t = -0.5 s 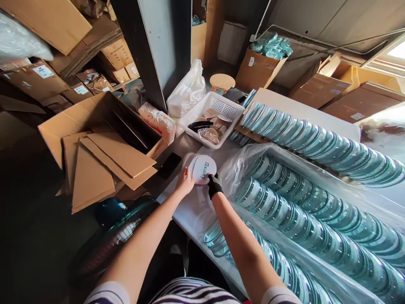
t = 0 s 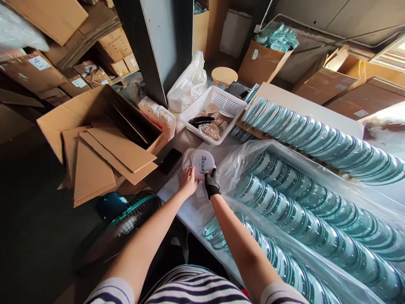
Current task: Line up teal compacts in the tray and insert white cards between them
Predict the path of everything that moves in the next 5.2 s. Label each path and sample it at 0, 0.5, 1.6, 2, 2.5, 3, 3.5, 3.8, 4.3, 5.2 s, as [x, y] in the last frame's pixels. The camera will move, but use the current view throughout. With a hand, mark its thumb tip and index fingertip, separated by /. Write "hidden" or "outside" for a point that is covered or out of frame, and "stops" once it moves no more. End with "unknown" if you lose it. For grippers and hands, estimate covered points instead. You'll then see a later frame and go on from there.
thick stack of white round cards: [202, 164] [189, 181] [195, 192] [197, 197] [199, 197] [218, 186] [204, 189] [189, 199] [195, 207] outside
left hand: [197, 180]/[194, 167] [180, 183]/[176, 168] [192, 202]/[195, 189] [193, 208]/[198, 193] [196, 205]/[200, 194] [184, 167]/[183, 157] [195, 188]/[188, 174] [182, 204]/[187, 196] [188, 210]/[190, 201] outside
right hand: [207, 172]/[209, 165] [202, 188]/[195, 181] [200, 192]/[197, 185] [201, 195]/[195, 189] [203, 194]/[195, 191] [221, 189]/[217, 184] [215, 192]/[214, 180] [197, 202]/[189, 192] [205, 209]/[204, 201] outside/[274, 300]

